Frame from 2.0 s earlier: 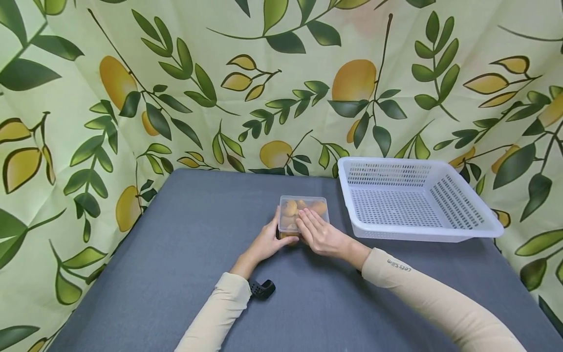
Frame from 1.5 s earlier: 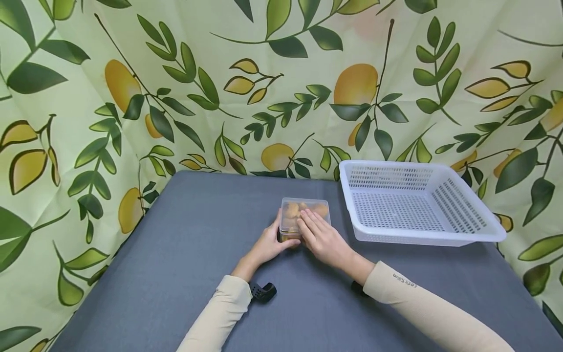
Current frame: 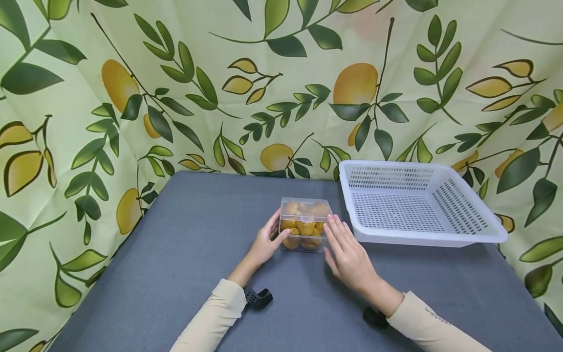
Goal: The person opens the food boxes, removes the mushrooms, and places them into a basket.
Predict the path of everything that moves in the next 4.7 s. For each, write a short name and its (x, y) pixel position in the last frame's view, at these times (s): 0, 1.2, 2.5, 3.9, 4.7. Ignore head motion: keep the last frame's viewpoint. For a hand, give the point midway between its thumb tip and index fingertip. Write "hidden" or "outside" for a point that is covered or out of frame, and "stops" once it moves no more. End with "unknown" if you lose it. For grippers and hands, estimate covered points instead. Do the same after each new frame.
right hand: (329, 237) (329, 219) (332, 195) (327, 177) (327, 175)

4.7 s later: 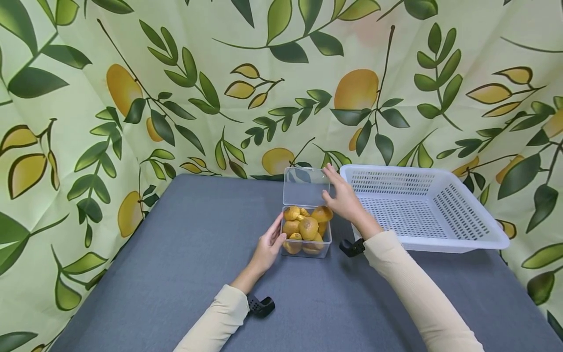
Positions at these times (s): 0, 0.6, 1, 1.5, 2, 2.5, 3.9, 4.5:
right hand: (328, 179) (333, 196) (330, 206) (324, 212) (321, 215) (323, 216) (325, 214) (331, 208)

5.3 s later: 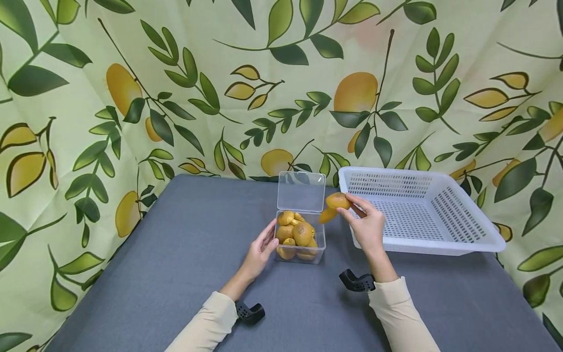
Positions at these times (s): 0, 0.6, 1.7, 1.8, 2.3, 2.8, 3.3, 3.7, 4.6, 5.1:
yellow-brown mushroom: (334, 206) (361, 200) (378, 213) (373, 215) (356, 203) stops
right hand: (346, 203) (373, 197) (392, 204) (393, 205) (378, 210) (355, 217) (330, 227) (318, 232) (307, 234) (306, 235)

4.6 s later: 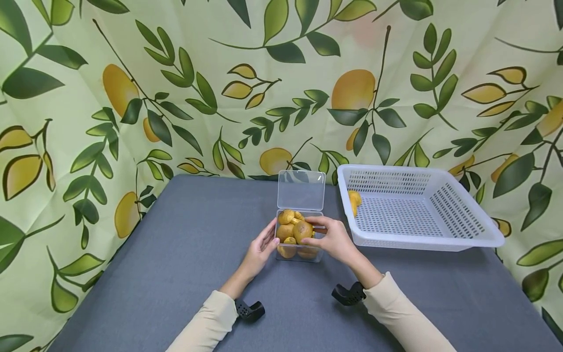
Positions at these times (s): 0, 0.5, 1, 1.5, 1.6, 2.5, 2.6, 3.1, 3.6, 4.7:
yellow-brown mushroom: (304, 233) (304, 232) (307, 228) (311, 224) (313, 223) (332, 215) (334, 214) (350, 209) (367, 204) (376, 218)
right hand: (306, 232) (305, 234) (309, 229) (315, 224) (317, 223) (336, 213) (338, 212) (356, 206) (373, 199) (375, 207)

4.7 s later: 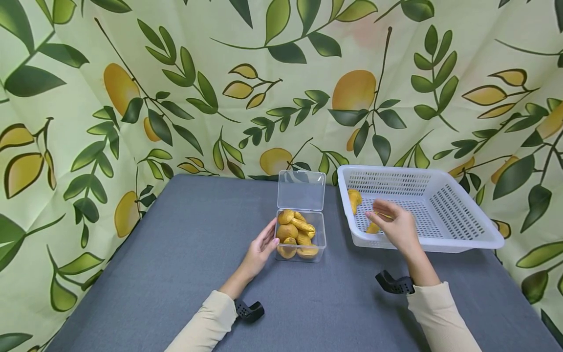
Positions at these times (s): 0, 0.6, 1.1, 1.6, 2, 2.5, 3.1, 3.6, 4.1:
right hand: (375, 208) (354, 217) (342, 218) (324, 223) (314, 224) (307, 222) (304, 228) (305, 228) (307, 224)

